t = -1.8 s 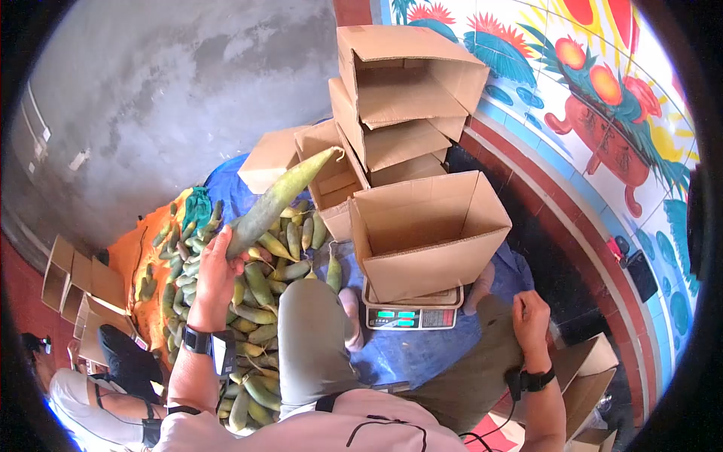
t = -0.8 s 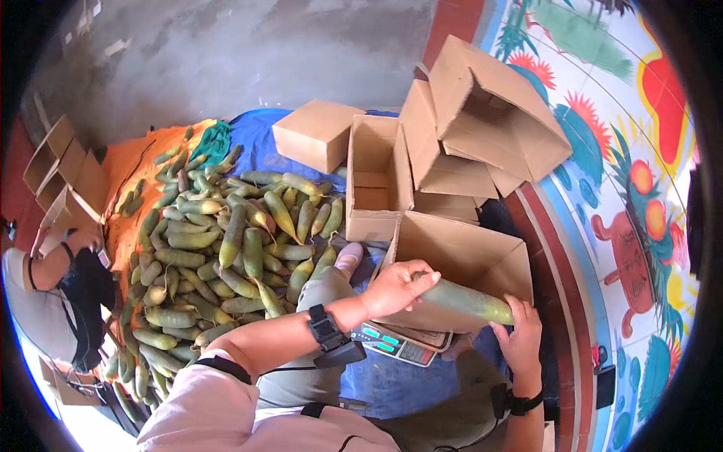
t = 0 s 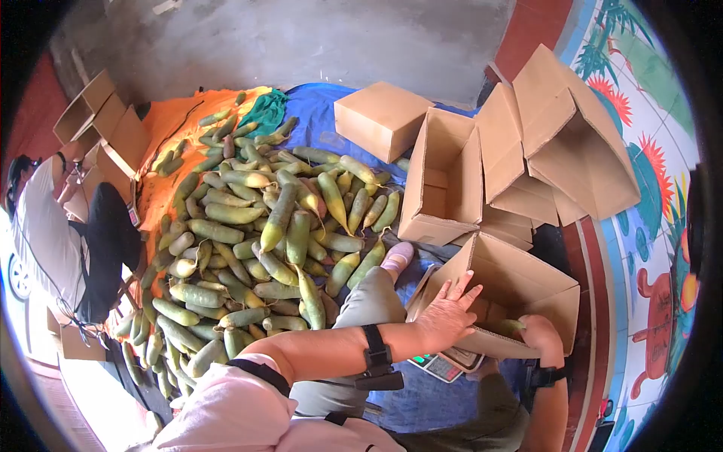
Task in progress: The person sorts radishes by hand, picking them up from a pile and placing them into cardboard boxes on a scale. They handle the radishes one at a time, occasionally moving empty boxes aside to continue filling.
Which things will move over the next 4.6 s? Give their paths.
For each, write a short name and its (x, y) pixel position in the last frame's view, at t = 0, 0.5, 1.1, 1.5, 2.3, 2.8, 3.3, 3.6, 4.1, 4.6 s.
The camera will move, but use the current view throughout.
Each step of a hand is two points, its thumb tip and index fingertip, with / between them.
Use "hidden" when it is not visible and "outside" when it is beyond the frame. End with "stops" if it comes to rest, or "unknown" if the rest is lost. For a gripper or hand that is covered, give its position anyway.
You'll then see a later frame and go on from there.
tapered yellow-green radish: (311, 297) (311, 297) (311, 297) (311, 297) (311, 297) (311, 297) (318, 312) (321, 325) (451, 239) (504, 323)
left hand: (470, 333)/(467, 321) (470, 333)/(465, 325) (464, 329)/(459, 321) (460, 328)/(452, 324) (358, 248)/(356, 245) (297, 275)/(297, 267) (289, 284)/(289, 280) (296, 318)/(293, 315) (367, 237)/(345, 266) (515, 309)/(498, 304)
right hand: (518, 331)/(522, 329) (541, 339)/(540, 333) (519, 413)/(523, 405) stops

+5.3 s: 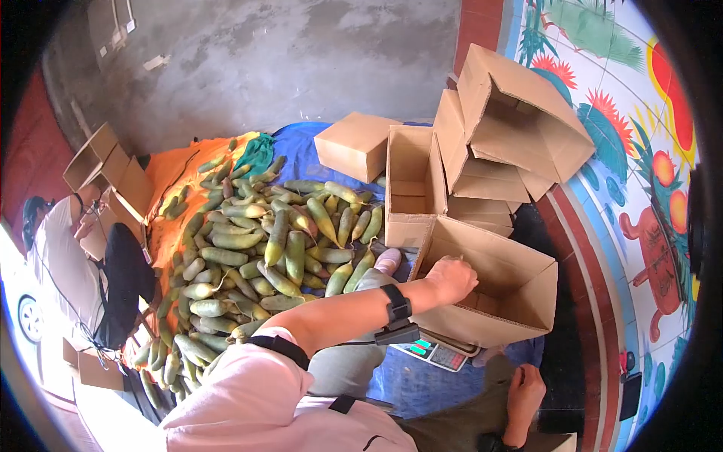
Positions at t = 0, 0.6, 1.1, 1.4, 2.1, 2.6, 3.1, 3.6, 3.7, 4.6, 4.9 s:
long green radish: (277, 237) (277, 237) (278, 239) (286, 240) (377, 210) (492, 287) (486, 291) hidden hidden hidden hidden
left hand: (468, 284)/(456, 283) (297, 263)/(293, 260) (274, 286)/(270, 281) (290, 271)/(287, 275) (360, 190)/(350, 210) (500, 263)/(492, 275) (491, 279)/(482, 285) (461, 281)/(454, 281) (449, 262)/(447, 262) (247, 330)/(245, 324) (249, 337)/(242, 328)

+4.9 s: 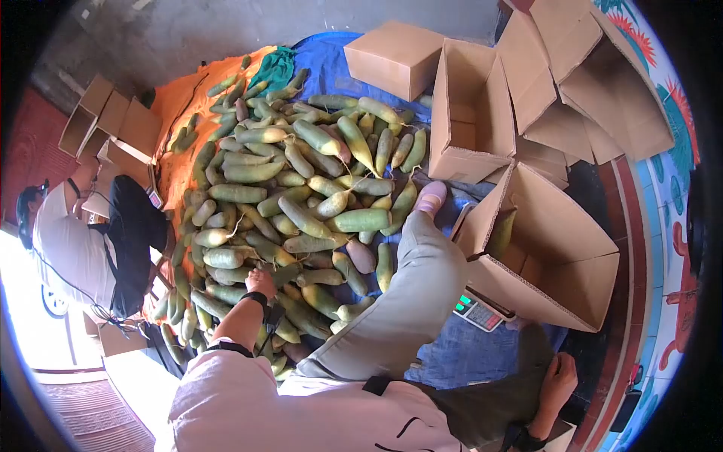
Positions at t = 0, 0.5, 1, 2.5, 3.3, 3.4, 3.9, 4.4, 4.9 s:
short green radish: (284, 275) (311, 244) (543, 246) hidden hidden hidden hidden hidden hidden
thick green radish: (304, 316) (304, 316) (304, 316) (300, 315) (355, 248) (395, 217) (546, 265) hidden hidden
left hand: (271, 287)/(263, 276) (308, 261)/(301, 258) (524, 261)/(519, 221) (278, 313)/(270, 295) (335, 249)/(320, 231) (370, 219)/(353, 200) (546, 273)/(550, 240) (461, 222)/(471, 217) (298, 259)/(295, 259)

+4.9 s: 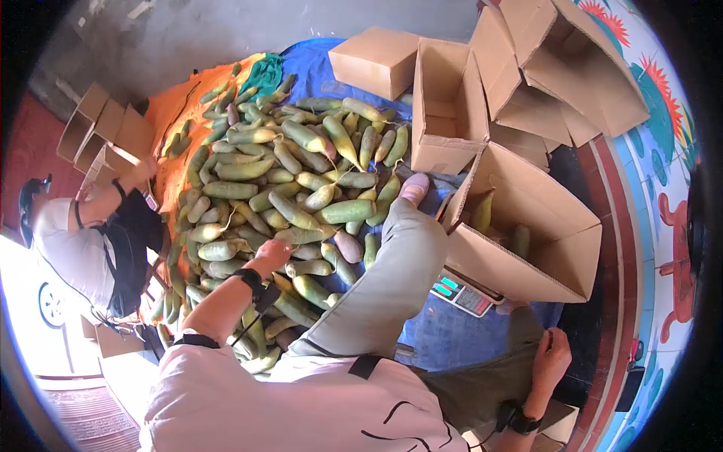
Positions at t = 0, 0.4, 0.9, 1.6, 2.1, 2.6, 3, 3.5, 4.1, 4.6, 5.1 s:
slender green radish: (310, 268) (310, 268) (312, 267) (318, 257) (423, 177) (543, 257) hidden hidden hidden hidden hidden
left hand: (288, 249)/(285, 249) (292, 274)/(290, 267) (298, 277)/(291, 264) (305, 265)/(297, 266) (391, 173)/(376, 160) (480, 198)/(483, 189) (322, 199)/(322, 203) (283, 228)/(279, 220) (288, 217)/(294, 204) (282, 233)/(280, 219) (294, 247)/(279, 230)

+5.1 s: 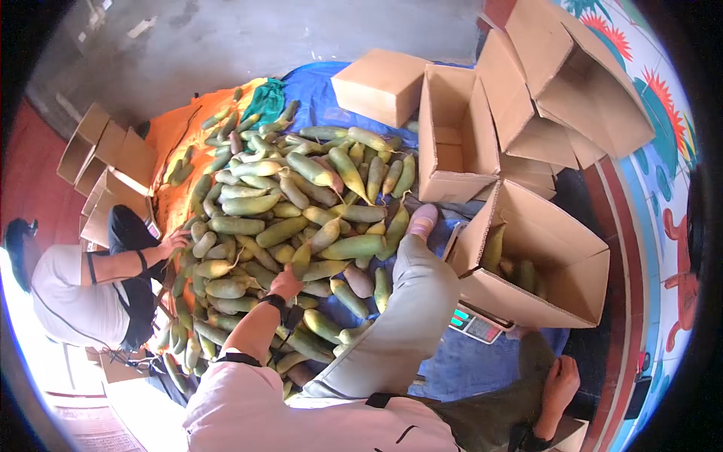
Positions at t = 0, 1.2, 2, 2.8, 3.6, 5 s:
pale green radish: (299, 260) (486, 374) (519, 281) (519, 281) (519, 281) hidden
left hand: (304, 284)/(288, 266) (467, 386)/(495, 360) (475, 336)/(475, 322) (417, 256)/(419, 253) (291, 284)/(283, 263) (407, 286)/(396, 264)
right hand: (559, 362)/(562, 361) (495, 397)/(519, 364) (581, 308)/(588, 296) (570, 364)/(573, 359) (566, 364)/(569, 364) (567, 366)/(579, 358)

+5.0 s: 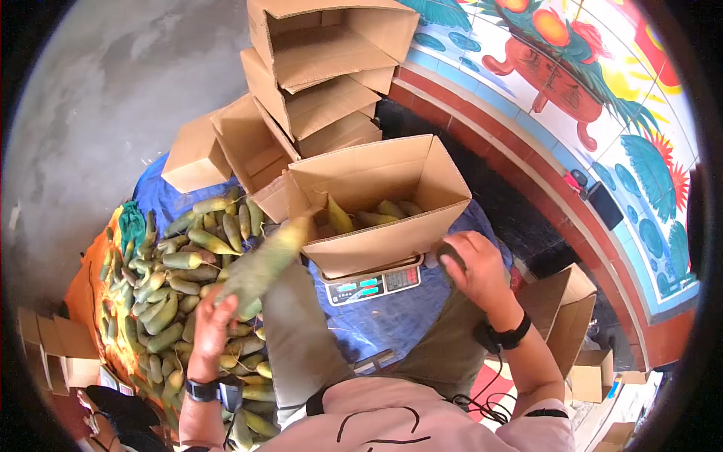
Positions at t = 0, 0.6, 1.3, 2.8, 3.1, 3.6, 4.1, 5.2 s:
large green radish: (265, 262) (374, 280) (365, 222) stops
plump yellow-green radish: hidden hidden hidden (236, 321) (236, 326) (248, 261) (371, 294) (391, 209)
left hand: (233, 298)/(233, 288) (309, 300)/(320, 292) (258, 291)/(273, 295) (252, 319)/(250, 325) (211, 310)/(222, 319) (161, 275)/(178, 296) (256, 287)/(277, 300) (260, 308)/(259, 304)
right hand: (450, 257)/(454, 243) (409, 290)/(408, 251) (444, 219)/(443, 207) (471, 245)/(471, 245) (469, 246)/(470, 246) (441, 267)/(441, 250) (376, 332)/(369, 288) (473, 248)/(472, 242)

